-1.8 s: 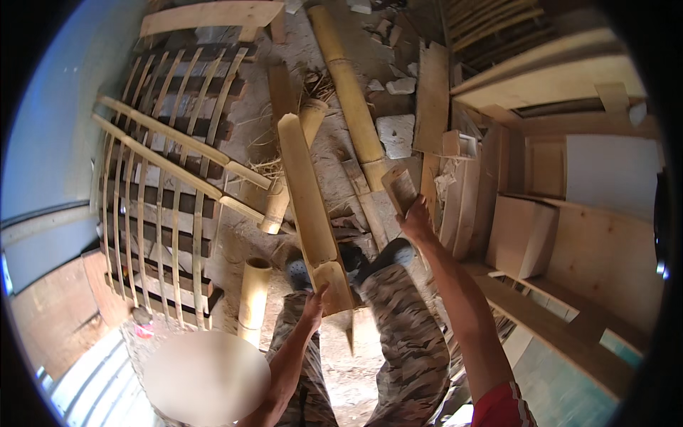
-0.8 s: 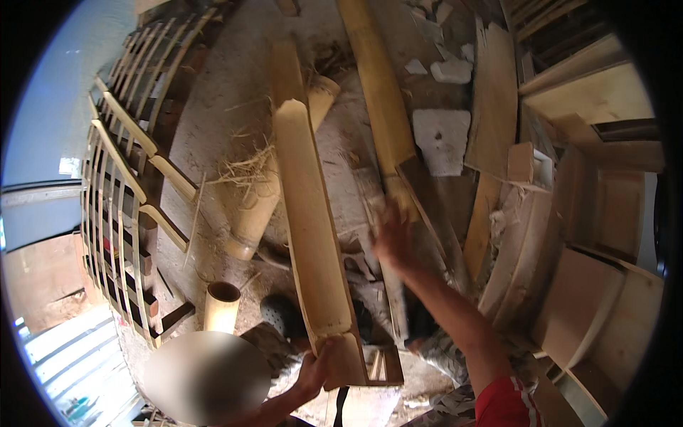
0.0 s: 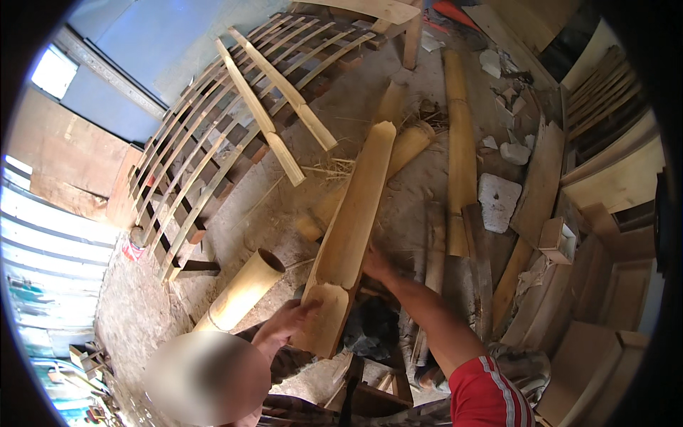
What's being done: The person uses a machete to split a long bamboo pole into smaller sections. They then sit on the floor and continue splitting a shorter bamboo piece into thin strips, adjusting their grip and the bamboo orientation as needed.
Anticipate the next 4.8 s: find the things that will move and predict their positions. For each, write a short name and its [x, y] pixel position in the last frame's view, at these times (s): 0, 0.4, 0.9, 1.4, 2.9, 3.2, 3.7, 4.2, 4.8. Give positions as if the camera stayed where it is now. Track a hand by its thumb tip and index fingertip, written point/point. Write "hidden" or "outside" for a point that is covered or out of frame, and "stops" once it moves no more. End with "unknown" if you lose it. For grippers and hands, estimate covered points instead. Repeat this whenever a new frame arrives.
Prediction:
split bamboo half-section: [352, 230] [350, 233] [382, 231] [433, 245] [468, 179] [469, 154] [449, 130] [446, 111] [452, 140]
machete with wooden handle: hidden [392, 215] [423, 238] [537, 212] [513, 245] [519, 209] [534, 201] [521, 212] [511, 214]
left hand: [318, 302]/[321, 309] [319, 301]/[322, 305] [356, 285]/[364, 291] [423, 281]/[430, 277] [462, 214]/[469, 211] [451, 175]/[462, 177] [457, 176]/[421, 134] [446, 144]/[373, 104] [453, 200]/[394, 141]
right hand: [359, 262]/[354, 257] [383, 245]/[382, 242] [446, 242]/[446, 231] [530, 218]/[526, 218] [485, 267]/[493, 258] [490, 238]/[497, 231] [505, 241]/[510, 226] [502, 253]/[496, 237] [493, 262]/[494, 235]

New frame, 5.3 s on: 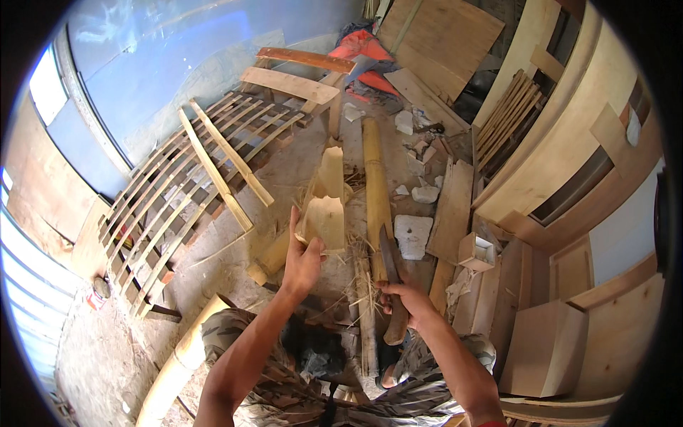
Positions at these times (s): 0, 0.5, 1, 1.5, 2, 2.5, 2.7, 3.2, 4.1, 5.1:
split bamboo half-section: [326, 200] [335, 222] [344, 235] [348, 239] [349, 240] [348, 240] [344, 239] [340, 232] [345, 227] [330, 242]
dark wooden plank: [401, 272] [401, 272] [401, 272] [401, 272] [401, 272] [401, 272] [401, 272] [401, 272] [415, 284] [358, 273]
machete with wooden handle: [392, 278] [396, 276] [377, 288] [372, 294] [401, 274] [378, 301] [398, 294] [384, 319] hidden hidden
left hand: [319, 241]/[294, 210] [315, 253]/[343, 256] [334, 269]/[358, 263] [342, 269]/[364, 265] [330, 265]/[363, 265] [331, 262]/[359, 261] [325, 260]/[354, 259] [315, 250]/[352, 247] [318, 252]/[354, 253] [323, 268]/[345, 274]
right hand: [385, 289]/[383, 280] [392, 301]/[394, 302] [384, 322]/[393, 308] [374, 319]/[382, 298] [395, 311]/[406, 289] [380, 326]/[388, 310] [392, 314]/[406, 299] [382, 342]/[393, 325] [417, 342]/[438, 333] [405, 283]/[405, 290]

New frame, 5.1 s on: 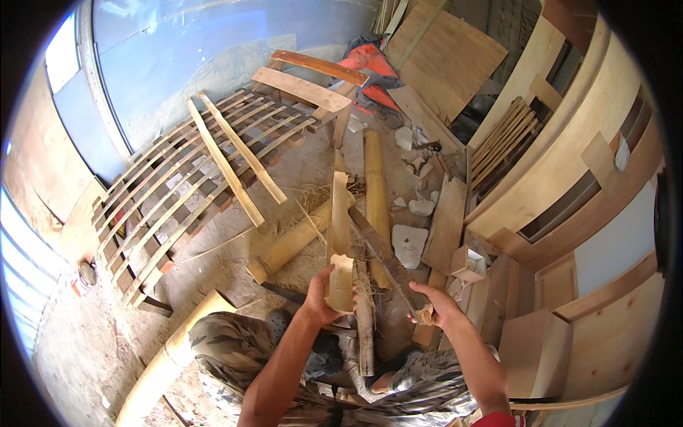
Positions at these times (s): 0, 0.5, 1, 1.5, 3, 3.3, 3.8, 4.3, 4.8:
dark wooden plank: [386, 262] [376, 275] [383, 227] [357, 215] [349, 225] [351, 211] [367, 217] [416, 268] [418, 277]
left hand: [333, 266]/[352, 273] [332, 273]/[352, 283] [341, 272]/[362, 282] [327, 270]/[359, 280] [333, 286]/[352, 292] [334, 274]/[354, 280] [324, 266]/[349, 271] [330, 259]/[359, 262] [329, 255]/[355, 256]
right hand: [410, 283]/[408, 291] [392, 318]/[399, 312] [388, 272]/[417, 246] [365, 243]/[367, 240] [359, 263]/[371, 243] [356, 230]/[366, 216] [375, 234]/[382, 229] [411, 306]/[420, 300] [416, 325]/[422, 322]

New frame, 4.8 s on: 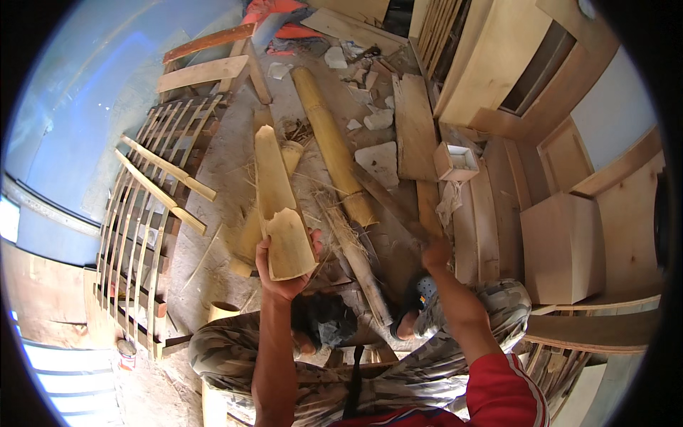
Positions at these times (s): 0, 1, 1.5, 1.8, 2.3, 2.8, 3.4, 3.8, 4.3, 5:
split bamboo half-section: [279, 201] [281, 176] [271, 166] [268, 169] [281, 196] [289, 198] [295, 199] [299, 200] [295, 192] [298, 199]
dark wooden plank: [392, 205] [381, 223] stops
machete with wooden handle: hidden hidden [378, 226] [409, 182] [332, 215] [350, 232] [342, 245] [359, 208] [338, 241] [367, 215]
left hand: [266, 236]/[298, 221] [288, 226]/[294, 208] [288, 206]/[298, 193] [276, 192]/[295, 182] [269, 223]/[307, 211] [290, 219]/[321, 223] [294, 230]/[323, 220] [296, 234]/[325, 222] [289, 221]/[324, 209] [298, 227]/[326, 216]
right hand: [423, 249]/[430, 242] [384, 284]/[395, 272] [383, 265]/[393, 256] [411, 220]/[415, 208] [367, 253]/[381, 239] [356, 259]/[366, 249] [350, 282]/[360, 286] [356, 260]/[364, 264] [350, 274]/[358, 281] [370, 257]/[367, 267]

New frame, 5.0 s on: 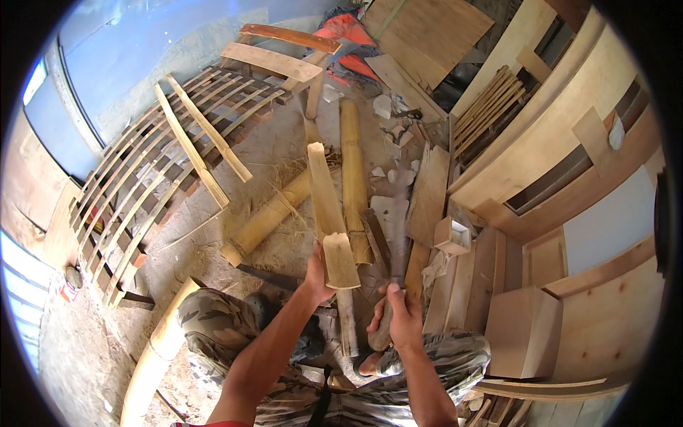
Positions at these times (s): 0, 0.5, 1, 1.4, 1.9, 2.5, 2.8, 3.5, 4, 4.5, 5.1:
machete with wooden handle: [398, 251] [359, 281] [366, 274] [349, 279] [348, 277] [352, 286] [365, 270] [371, 266] [361, 295] [367, 294] [350, 276]
right hand: [392, 285]/[380, 293] [372, 289]/[359, 307] [380, 294]/[362, 312] [353, 301]/[347, 319] [367, 297]/[344, 312] [361, 306]/[348, 324] [378, 300]/[355, 317] [370, 296]/[355, 309] [354, 306]/[365, 306] [355, 304]/[364, 308] [359, 297]/[347, 316]

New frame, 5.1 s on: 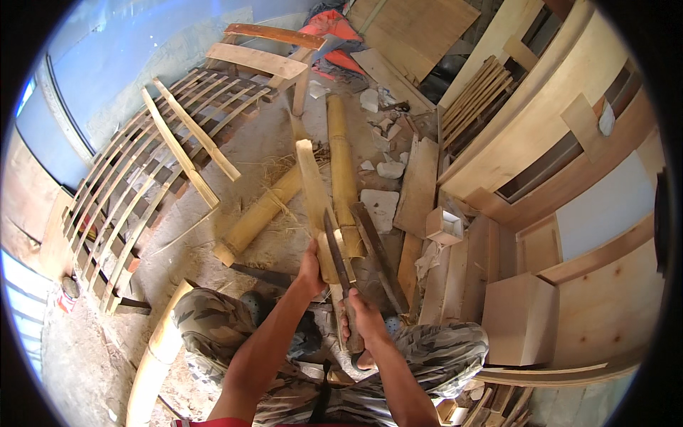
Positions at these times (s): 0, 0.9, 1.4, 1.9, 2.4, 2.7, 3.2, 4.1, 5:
split bamboo half-section: [318, 211] [317, 214] [321, 212] [320, 213] [312, 213] [321, 214] [314, 217] [318, 210] [331, 163]
machete with wooden handle: [340, 269] [338, 274] [354, 278] [349, 269] [341, 265] [348, 266] [345, 272] [372, 246] [379, 185]
left hand: [316, 240]/[337, 240] [313, 246]/[331, 248] [313, 246]/[329, 248] [317, 244]/[329, 250] [305, 244]/[316, 251] [315, 243]/[324, 252] [311, 250]/[314, 258] [316, 247]/[313, 250] [341, 216]/[315, 182]
right hand: [350, 290]/[340, 309] [352, 283]/[338, 305] [357, 293]/[355, 308] [354, 294]/[355, 301] [348, 292]/[352, 304] [353, 294]/[354, 301] [352, 299]/[356, 311] [358, 276]/[363, 276] [346, 208]/[347, 208]

